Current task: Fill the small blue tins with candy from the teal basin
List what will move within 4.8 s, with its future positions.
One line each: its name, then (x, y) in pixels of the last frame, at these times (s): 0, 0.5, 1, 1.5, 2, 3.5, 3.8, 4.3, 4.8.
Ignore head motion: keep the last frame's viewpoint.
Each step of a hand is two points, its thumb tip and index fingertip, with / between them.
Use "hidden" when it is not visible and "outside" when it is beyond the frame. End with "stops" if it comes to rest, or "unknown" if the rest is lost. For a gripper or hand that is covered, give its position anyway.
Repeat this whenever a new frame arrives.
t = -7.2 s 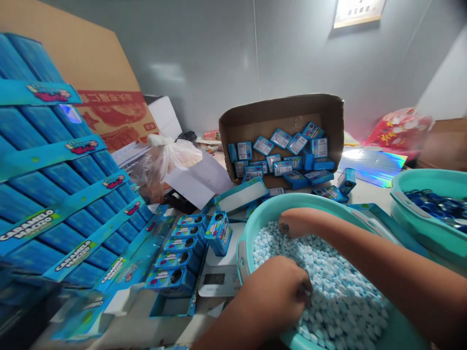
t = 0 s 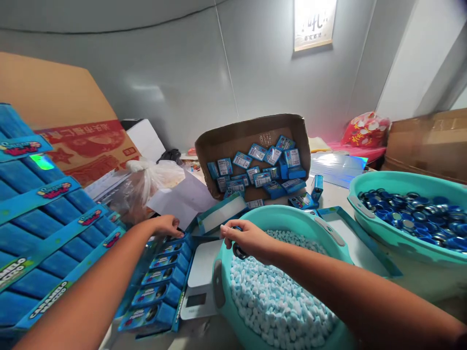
handful of round blue caps: (239, 249) (245, 238) (245, 238) (245, 234) (241, 232) (238, 246) (241, 238) (244, 233) (241, 239)
left hand: (184, 231)/(175, 232) (188, 228)/(182, 229) (243, 241)/(243, 239) (181, 242)/(183, 239) (184, 248)/(184, 243) (225, 241)/(222, 243) (172, 251)/(177, 245) (181, 259)/(183, 252) (222, 260)/(223, 250)
right hand: (219, 226)/(223, 238) (228, 226)/(232, 235) (238, 218)/(238, 227) (232, 214)/(236, 224) (228, 216)/(234, 227) (234, 224)/(232, 232) (238, 219)/(235, 227) (238, 212)/(236, 222) (240, 217)/(237, 226)

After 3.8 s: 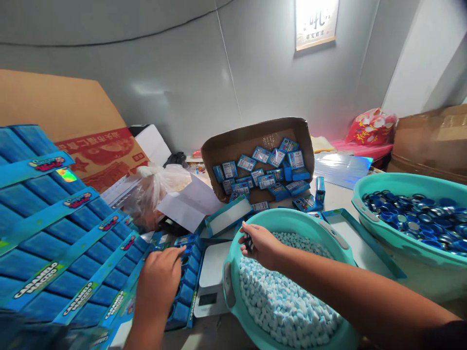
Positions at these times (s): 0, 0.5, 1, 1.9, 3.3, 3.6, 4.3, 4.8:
left hand: (183, 256)/(187, 249) (191, 263)/(192, 255) (231, 264)/(231, 254) (179, 278)/(178, 278) (185, 277)/(186, 275) unknown

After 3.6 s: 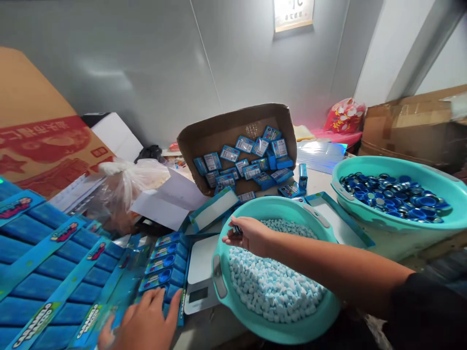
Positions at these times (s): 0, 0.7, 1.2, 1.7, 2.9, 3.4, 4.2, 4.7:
handful of round blue caps: (235, 233) (236, 235) (236, 240) (227, 258) (229, 248) (235, 239) hidden hidden
right hand: (233, 218)/(230, 224) (233, 221)/(228, 226) (231, 224)/(228, 231) (221, 241)/(217, 251) (222, 237)/(219, 244) (226, 230)/(224, 236) unknown

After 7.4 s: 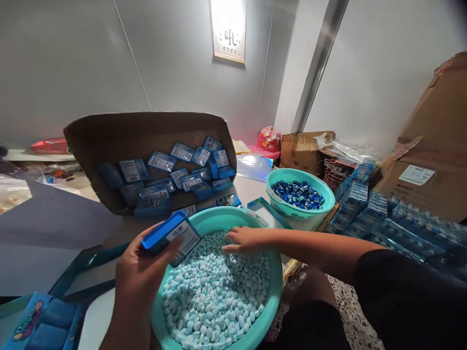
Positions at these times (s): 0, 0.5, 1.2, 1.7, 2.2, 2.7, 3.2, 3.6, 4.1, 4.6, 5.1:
small blue candy tin: (172, 238) (186, 242) (185, 239) (184, 239) (182, 238) (175, 233) (166, 235) (163, 253) (213, 271) (210, 256) (209, 259)
handful of pale blue candies: hidden hidden hidden hidden hidden hidden hidden (208, 235) (212, 217) (206, 218) (202, 232)
left hand: (183, 235)/(165, 223) (194, 243)/(183, 230) (188, 241)/(179, 231) (189, 240)/(178, 230) (184, 238)/(175, 227) (176, 237)/(157, 227) (175, 239)/(154, 228) (180, 256)/(157, 237) (210, 288)/(217, 258) (213, 269)/(208, 250) (214, 271)/(209, 243)
right hand: (221, 254)/(224, 243) (194, 265)/(188, 269) (217, 314)/(196, 317) (214, 309)/(190, 311) (201, 248)/(197, 254) (192, 263)/(188, 292) unknown

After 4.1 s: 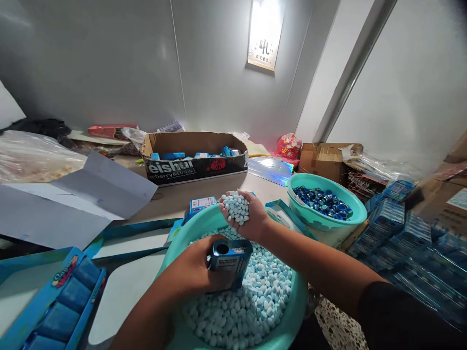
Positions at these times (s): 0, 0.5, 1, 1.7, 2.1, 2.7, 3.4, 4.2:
small blue candy tin: (229, 264) (225, 249) (222, 251) (223, 251) (221, 254) (217, 259) (220, 253) (221, 255)
handful of pale blue candies: (236, 207) (232, 205) (227, 218) (226, 222) (227, 223) (228, 222) (219, 226) hidden
left hand: (229, 279)/(237, 249) (233, 260)/(229, 239) (234, 262)/(231, 232) (235, 261)/(230, 232) (238, 259)/(232, 242) (236, 255)/(226, 242) (235, 260)/(234, 247) (232, 252)/(227, 229)
right hand: (236, 193)/(231, 193) (234, 192)/(227, 192) (229, 196)/(224, 202) (227, 199)/(223, 207) (226, 199)/(223, 208) (228, 197)/(225, 206) (219, 204)/(217, 215) (215, 217)/(216, 227)

